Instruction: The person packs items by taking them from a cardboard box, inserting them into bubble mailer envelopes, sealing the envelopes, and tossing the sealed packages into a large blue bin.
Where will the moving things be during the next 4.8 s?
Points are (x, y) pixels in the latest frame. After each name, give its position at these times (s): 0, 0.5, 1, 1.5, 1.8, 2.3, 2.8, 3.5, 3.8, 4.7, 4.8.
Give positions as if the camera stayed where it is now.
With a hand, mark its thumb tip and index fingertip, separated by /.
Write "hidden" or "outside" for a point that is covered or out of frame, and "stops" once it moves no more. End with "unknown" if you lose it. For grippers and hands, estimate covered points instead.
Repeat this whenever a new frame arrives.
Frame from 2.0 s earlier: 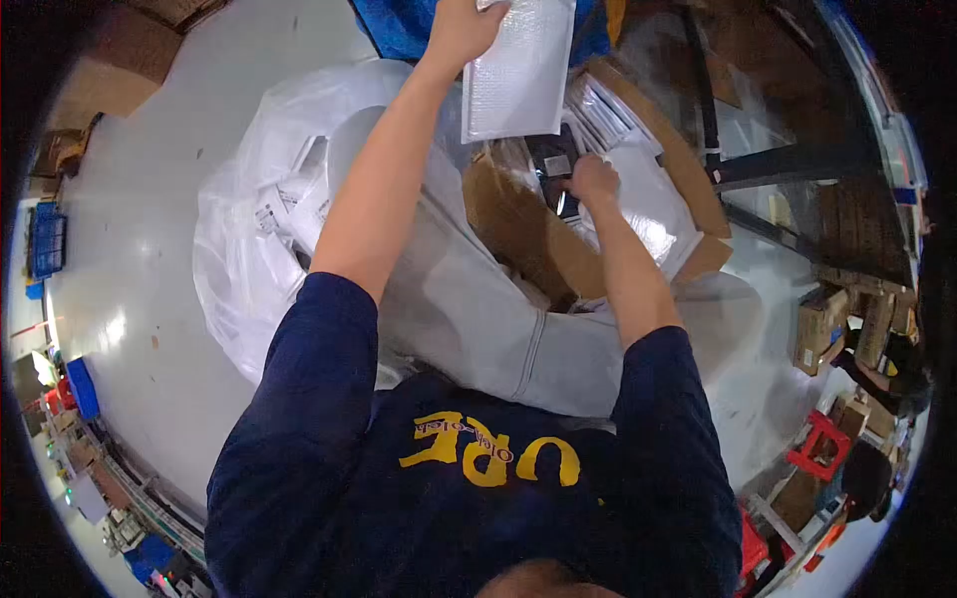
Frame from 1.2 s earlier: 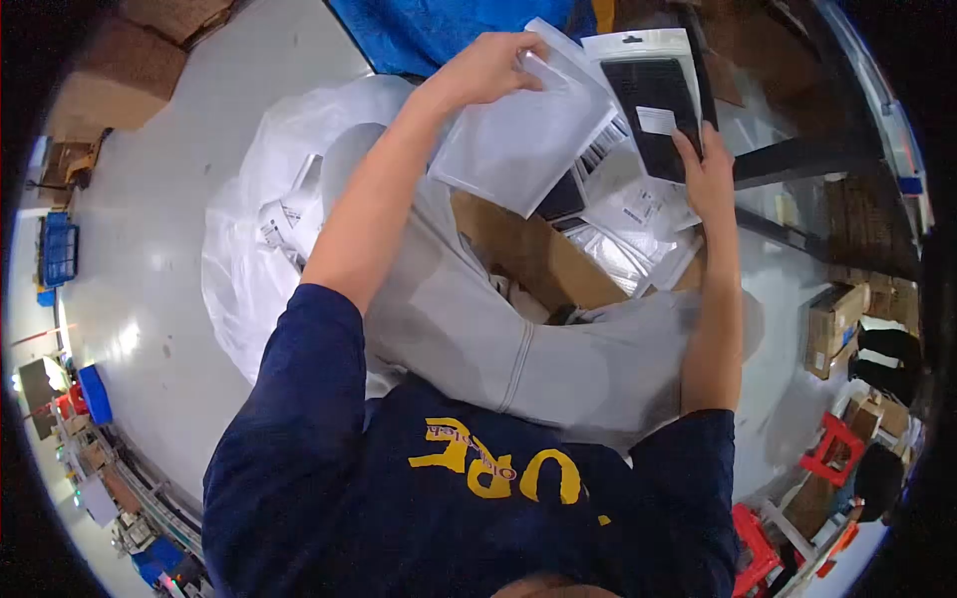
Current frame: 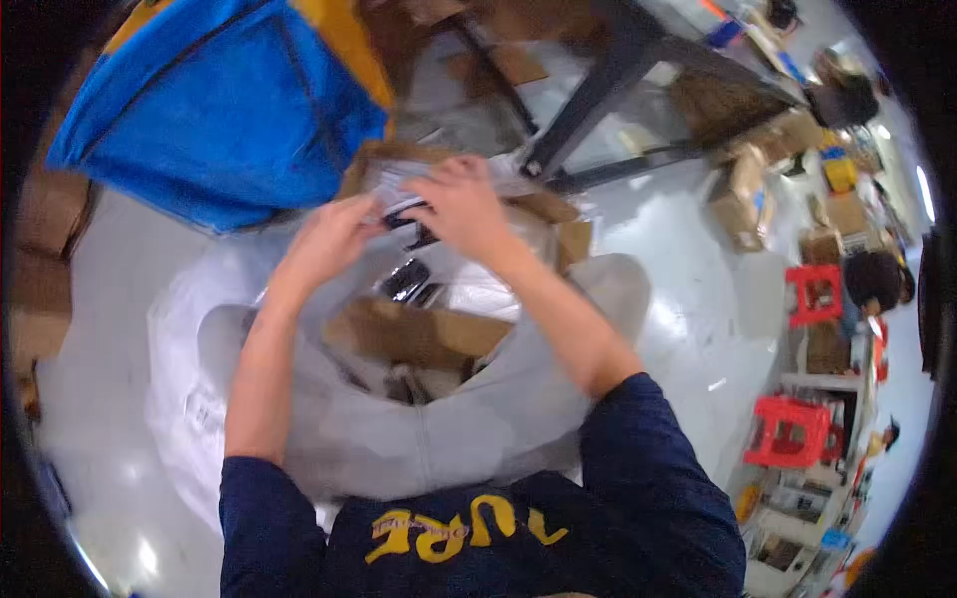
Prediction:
white bubble mailer: (356, 262) (343, 254) (360, 281) (389, 260) (380, 266) (401, 281) (405, 252) (413, 293) (475, 301) hidden hidden
packaged black phone case: (398, 209) (405, 177) (424, 187) hidden hidden hidden hidden hidden hidden hidden hidden
white bubble mailer: hidden (581, 186) (581, 186) (581, 186) (581, 186) (581, 186) (581, 186) (581, 186) (581, 186) (581, 186) (529, 206)
left hand: (372, 233)/(372, 220) (331, 211)/(325, 204) (350, 235)/(345, 225) (368, 211)/(363, 210) (370, 210)/(363, 211) (400, 232)/(393, 173) (346, 189)/(292, 135) (337, 229)/(343, 149) (407, 269)/(417, 275) (321, 163)/(314, 148) (342, 175)/(330, 156)
right hand: (413, 209)/(411, 185) (448, 174)/(447, 154) (466, 178)/(453, 154) (403, 238)/(398, 206) (397, 243)/(397, 218) (399, 227)/(400, 222) (517, 147)/(504, 144) (458, 210)/(464, 209) (496, 164)/(489, 153) (579, 163)/(594, 152) (537, 187)/(552, 158)

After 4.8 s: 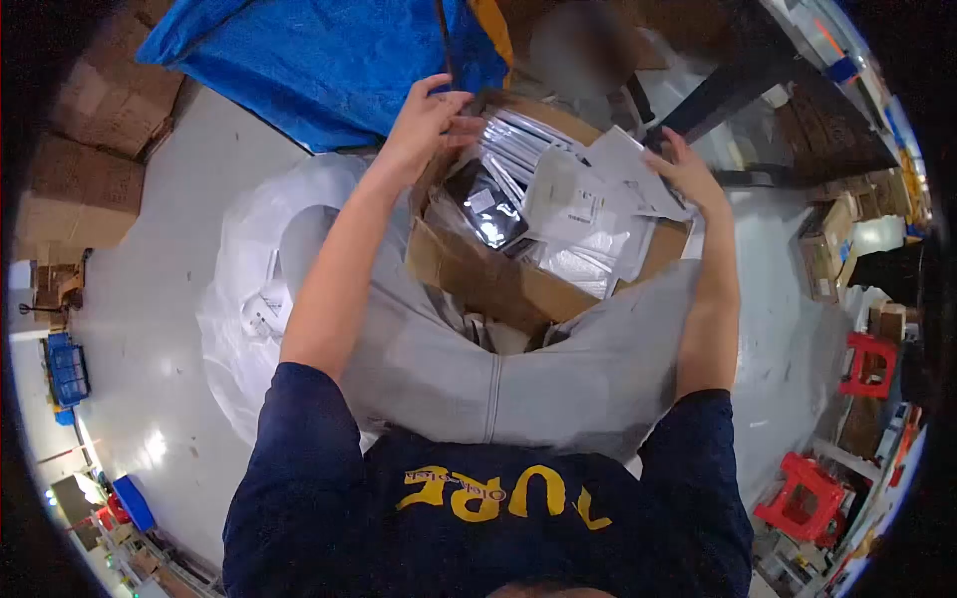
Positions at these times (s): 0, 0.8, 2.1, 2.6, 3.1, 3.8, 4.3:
white bubble mailer: (636, 175) (458, 128) (452, 219) (460, 220) (474, 217) (512, 183) (492, 197)
packaged black phone case: (486, 205) (491, 214) (575, 153) (575, 153) hidden hidden hidden
left hand: (464, 100)/(452, 83) (432, 98)/(425, 69) (491, 169)/(490, 155) (492, 173)/(489, 163) (516, 163)/(511, 153) (496, 116)/(454, 58) (479, 132)/(457, 58)
right hand: (644, 161)/(661, 139) (518, 242)/(533, 222) (640, 110)/(646, 100) (635, 111)/(640, 100) (516, 174)/(519, 160) (591, 140)/(586, 121) (597, 146)/(582, 141)

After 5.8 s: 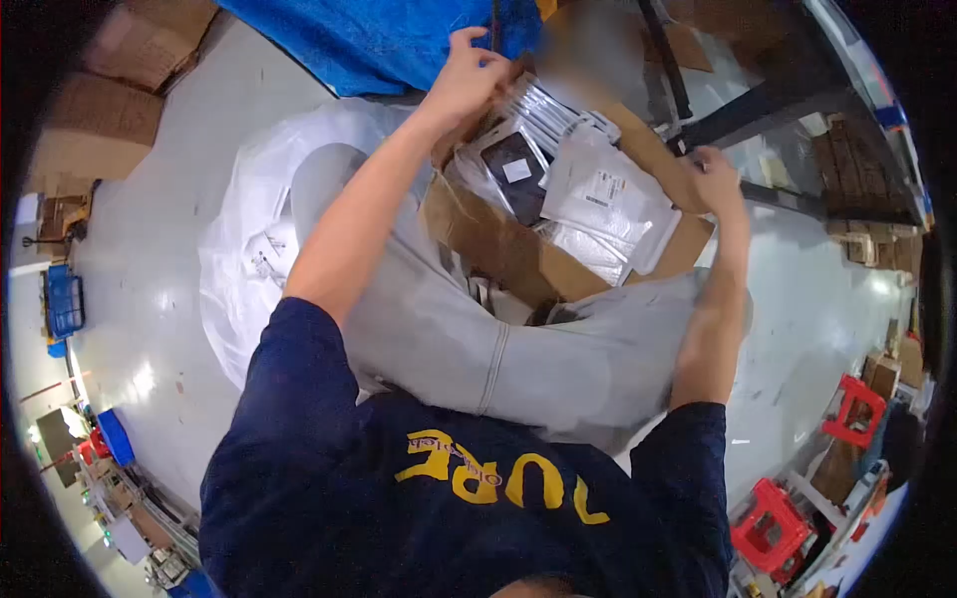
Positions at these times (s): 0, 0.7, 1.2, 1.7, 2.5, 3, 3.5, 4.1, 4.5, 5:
white bubble mailer: (601, 191) (567, 146) (602, 81) (563, 88) (545, 89) (461, 153) (537, 204) (542, 188) (580, 172) (574, 165)
packaged black phone case: (514, 172) (514, 172) (514, 172) (524, 175) (523, 155) (674, 101) (681, 156) hidden hidden hidden
left hand: (498, 55)/(476, 34) (506, 101)/(501, 108) (519, 48)/(529, 47) (486, 37)/(491, 32) (470, 35)/(466, 19) (485, 93)/(482, 81) (579, 135)/(574, 124) (581, 121)/(583, 105) (588, 135)/(610, 78) (574, 131)/(579, 77)
right hand: (682, 163)/(697, 154) (581, 143)/(581, 133) (572, 125)/(567, 106) (545, 208)/(568, 177) (554, 185)/(572, 149) (741, 114)/(756, 103) (752, 134)/(757, 124) (586, 144)/(594, 136) (607, 118)/(611, 111) (609, 122)/(609, 118)

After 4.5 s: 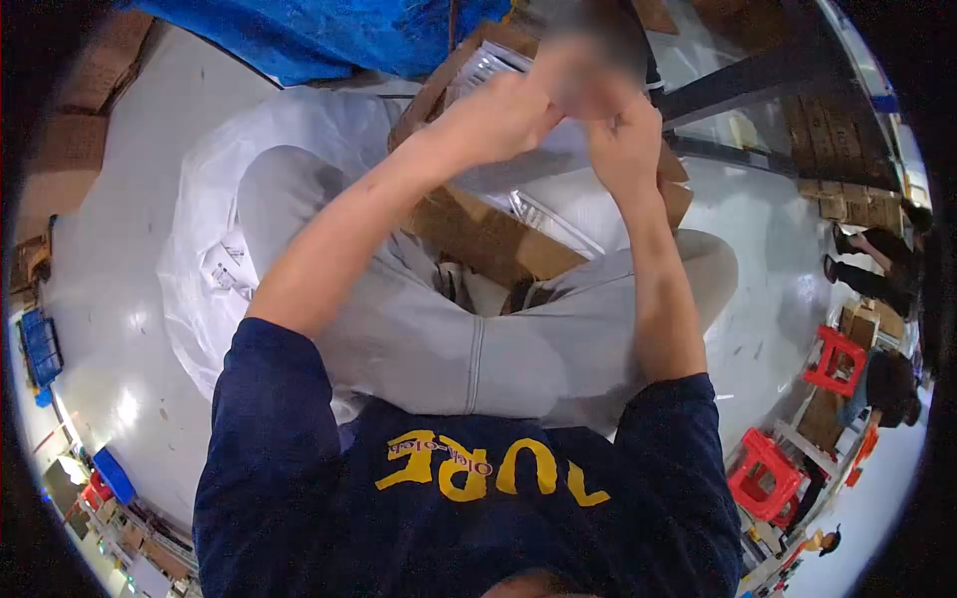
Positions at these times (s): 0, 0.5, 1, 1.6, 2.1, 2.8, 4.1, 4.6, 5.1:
white bubble mailer: (546, 157) (534, 149) (549, 116) (533, 171) outside hidden hidden hidden hidden
white bubble mailer: hidden hidden hidden hidden hidden (561, 192) (326, 46) (279, 78) (463, 133)
packaged black phone case: (477, 141) (477, 141) (477, 141) (477, 141) (477, 141) (477, 141) (492, 133) (516, 73) (658, 47)
left hand: (552, 114)/(578, 50) (536, 108)/(540, 48) (513, 36)/outside (497, 61)/outside outside (499, 36)/outside outside/(386, 1) (319, 7)/(340, 9) (469, 68)/(493, 44)
right hand: (574, 95)/(579, 86) (577, 98)/(577, 94) (621, 102)/(617, 79) (631, 105)/(624, 95) (685, 93)/(669, 84) (559, 203)/(571, 168) (525, 156)/(548, 143) (573, 75)/(583, 69) (741, 109)/(739, 99)

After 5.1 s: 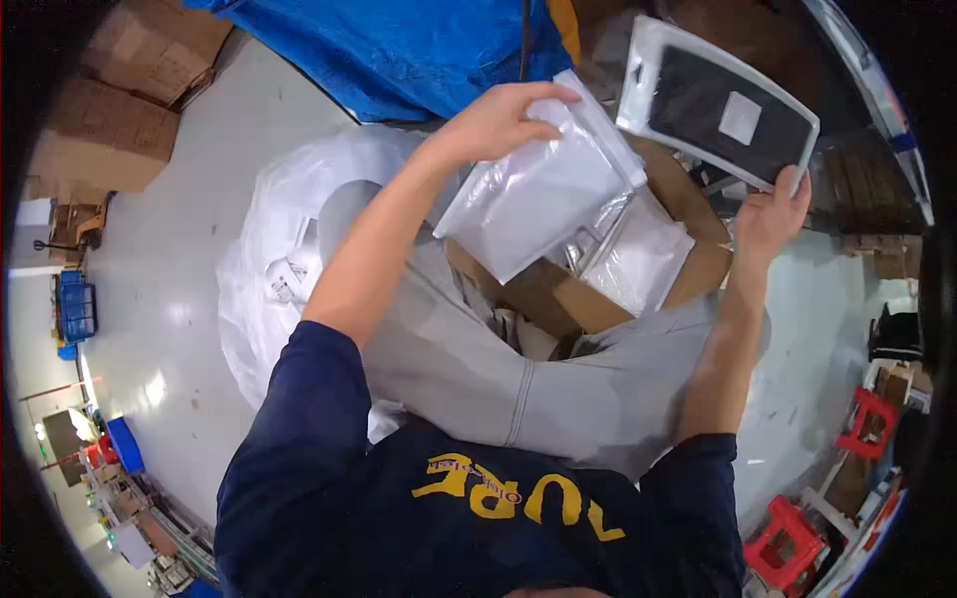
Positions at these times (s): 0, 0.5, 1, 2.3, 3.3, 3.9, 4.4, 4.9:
white bubble mailer: (538, 187) (548, 204) (563, 225) (600, 179) (656, 100) hidden hidden hidden
packaged black phone case: (721, 111) (696, 121) (653, 144) hidden hidden hidden hidden hidden
white bubble mailer: (640, 257) (640, 257) (640, 257) (640, 257) (640, 257) (624, 229) (603, 225) (569, 163)
left hand: (548, 123)/(571, 101) (555, 156)/(574, 137) (584, 150)/(578, 143) (576, 112)/(547, 48) outside outside (584, 171)/(581, 133) (534, 86)/(530, 77)
right hand: (795, 172)/(793, 161) (770, 162)/(773, 156) (684, 153)/(686, 133) (696, 149)/(690, 134) (703, 151)/(707, 142) (637, 214)/(648, 206) (615, 156)/(611, 145) (641, 176)/(643, 165)

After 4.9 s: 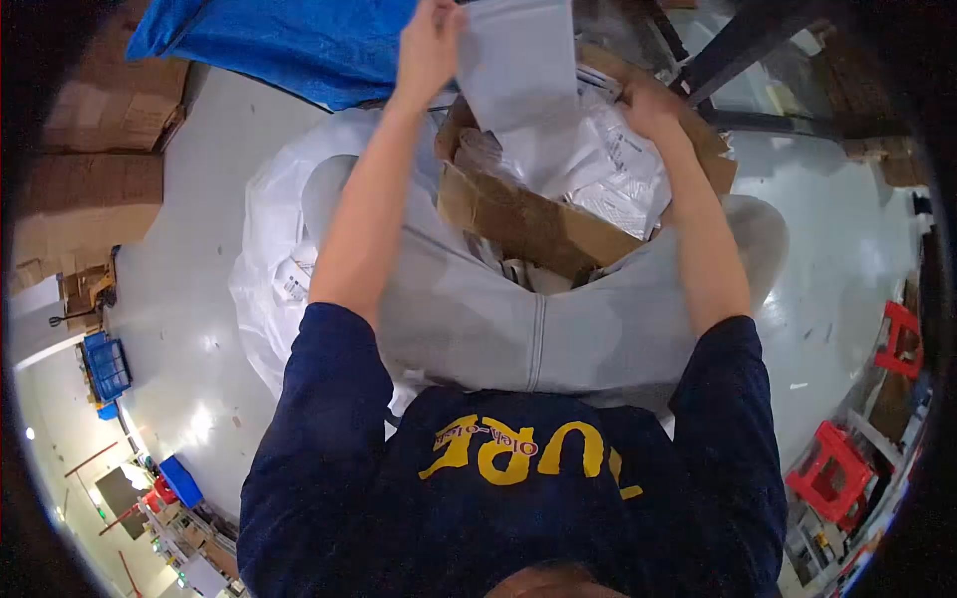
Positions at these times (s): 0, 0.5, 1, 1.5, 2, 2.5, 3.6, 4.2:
white bubble mailer: (520, 82) (473, 84) (442, 45) (450, 49) (320, 103) (321, 102) (435, 153) (480, 139)
white plastic-wrapped packet: hidden hidden hidden (514, 165) (531, 151) (584, 137) (620, 82) hidden
left hand: (472, 23)/(466, 17) (381, 25)/(378, 17) (380, 23)/(375, 19) (379, 26)/(374, 22) (395, 37)/(380, 29) (411, 27)/(398, 18) (545, 78)/(537, 73) (588, 83)/(574, 34)
right hand: (616, 93)/(616, 83) (536, 194)/(541, 180) (549, 189)/(561, 171) (543, 199)/(554, 184) (558, 145)/(561, 125) (607, 119)/(618, 108) (645, 56)/(654, 54) (611, 61)/(606, 54)

